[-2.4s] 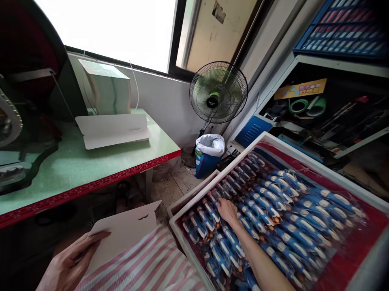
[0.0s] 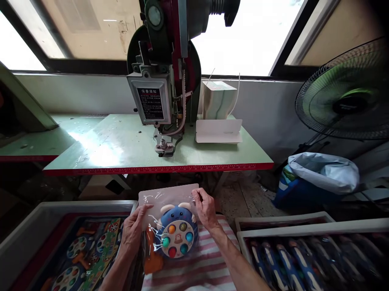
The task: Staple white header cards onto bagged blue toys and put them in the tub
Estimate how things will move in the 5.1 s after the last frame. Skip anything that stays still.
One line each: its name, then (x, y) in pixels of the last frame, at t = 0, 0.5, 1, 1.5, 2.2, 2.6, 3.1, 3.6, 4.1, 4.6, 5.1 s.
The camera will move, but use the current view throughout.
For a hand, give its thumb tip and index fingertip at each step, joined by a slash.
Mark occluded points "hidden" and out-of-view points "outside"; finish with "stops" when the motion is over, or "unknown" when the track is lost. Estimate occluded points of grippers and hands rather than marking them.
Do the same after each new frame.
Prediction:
white header card with printed front: (170, 204) (169, 189) (169, 187) (169, 186) (170, 187) (169, 196) (170, 193) (169, 192) (179, 161) (179, 137) (177, 136)
bagged blue toy with orange hammer: (177, 233) (178, 232) (176, 232) (176, 232) (178, 233) (177, 234) (178, 232) (177, 231) (181, 182) (183, 171) (181, 170)
left hand: (148, 207)/(152, 206) (144, 201)/(138, 188) (142, 197)/(144, 197) (145, 197)/(144, 194) (144, 199)/(143, 190) (141, 204)/(145, 202) (143, 204)/(147, 197) (144, 203)/(145, 198) (153, 168)/(151, 168) (156, 139)/(151, 138) (152, 139)/(147, 138)
right hand: (197, 190)/(193, 194) (195, 189)/(193, 193) (196, 186)/(197, 191) (196, 185)/(198, 188) (197, 188)/(198, 176) (199, 188)/(196, 189) (196, 188)/(195, 184) (195, 187)/(197, 185) (207, 159)/(213, 157) (201, 137)/(207, 137) (198, 135)/(204, 135)

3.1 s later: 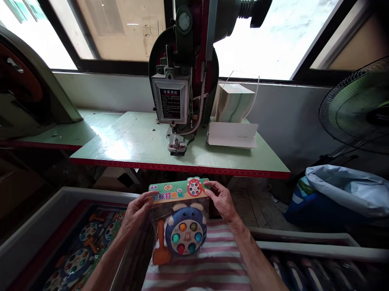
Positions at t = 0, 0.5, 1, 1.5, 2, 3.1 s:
white header card with printed front: (179, 192) (178, 190) (190, 161) (191, 138) (189, 136) (169, 136)
bagged blue toy with orange hammer: (185, 230) (184, 230) (191, 181) (193, 171) (191, 170) (176, 168)
left hand: (153, 199)/(157, 193) (154, 198)/(156, 193) (165, 165)/(164, 165) (169, 138)/(165, 137) (166, 137)/(161, 137) (157, 139)/(159, 142)
right hand: (205, 190)/(204, 185) (204, 188)/(206, 186) (218, 161)/(224, 160) (214, 138)/(219, 140) (211, 136)/(216, 137) (195, 138)/(190, 143)

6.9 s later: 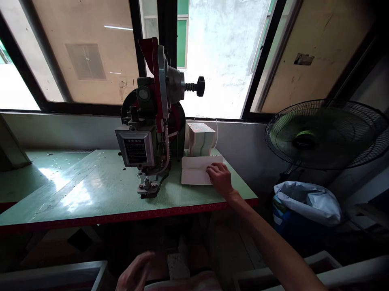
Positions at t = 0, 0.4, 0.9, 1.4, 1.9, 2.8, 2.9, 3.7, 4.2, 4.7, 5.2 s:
white header card with printed front: (201, 171) (198, 221) (197, 260) (199, 262) (221, 249) (166, 260) (157, 262) (140, 245) (149, 233) (151, 230) (151, 231)
bagged blue toy with orange hammer: hidden hidden outside outside (233, 269) outside outside outside outside stops
right hand: (208, 172)/(205, 174) (208, 202)/(208, 205) outside outside (255, 261)/(251, 265) (199, 232)/(194, 241) (192, 231)/(188, 237) (179, 232)/(177, 240) (181, 232)/(181, 236) (182, 231)/(185, 236) (183, 230)/(187, 231)

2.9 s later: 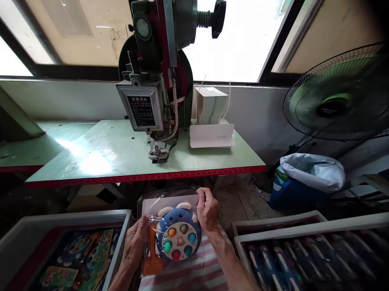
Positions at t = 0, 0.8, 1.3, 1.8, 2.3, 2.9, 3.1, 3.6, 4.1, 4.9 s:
white header card with printed front: (171, 211) (155, 199) (162, 190) (164, 189) (164, 189) (165, 199) (165, 201) (165, 198) (164, 195) (171, 145)
bagged blue toy with orange hammer: (178, 234) (171, 240) (173, 237) (173, 238) (174, 237) (174, 239) (173, 239) (174, 237) (172, 235) (176, 179)
left hand: (148, 216)/(157, 216) (133, 216)/(133, 202) (136, 210)/(135, 205) (135, 204)/(139, 203) (138, 204)/(140, 201) (136, 209)/(136, 198) (135, 211)/(138, 210) (136, 212)/(142, 205) (139, 208)/(138, 206) (148, 148)/(142, 147)
right hand: (201, 190)/(197, 195) (190, 190)/(187, 197) (191, 191)/(190, 194) (192, 190)/(194, 194) (192, 189)/(195, 190) (195, 194)/(193, 189) (196, 195)/(192, 195) (193, 194)/(190, 191) (192, 190)/(194, 189) (194, 145)/(199, 145)

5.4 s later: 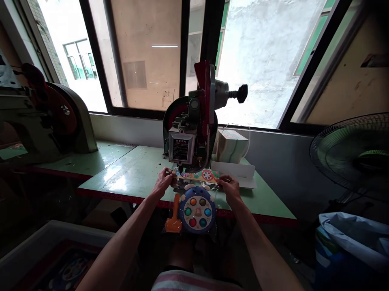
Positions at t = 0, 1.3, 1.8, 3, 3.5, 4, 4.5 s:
white header card with printed front: (196, 176) (179, 173) (160, 175) hidden outside hidden hidden
bagged blue toy with orange hammer: (197, 210) (181, 208) (163, 210) hidden outside outside hidden
left hand: (176, 175)/(172, 173) (170, 175)/(172, 179) (151, 179)/(150, 181) unknown
right hand: (217, 179)/(221, 179) (201, 173)/(204, 174) (182, 185)/(179, 190) (184, 194)/(185, 195) (185, 198)/(185, 197) stops

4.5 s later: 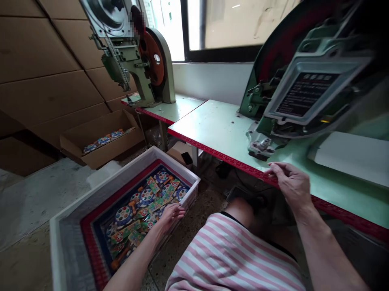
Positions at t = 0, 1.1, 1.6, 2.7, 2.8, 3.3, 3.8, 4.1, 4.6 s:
white header card with printed front: hidden outside (377, 207) (330, 250) (327, 253) (320, 270) (315, 251) (312, 240) (307, 223)
bagged blue toy with orange hammer: hidden hidden hidden outside outside (372, 283) outside (340, 290) (319, 272)
right hand: (268, 164)/(266, 163) outside/(382, 171) outside outside unknown

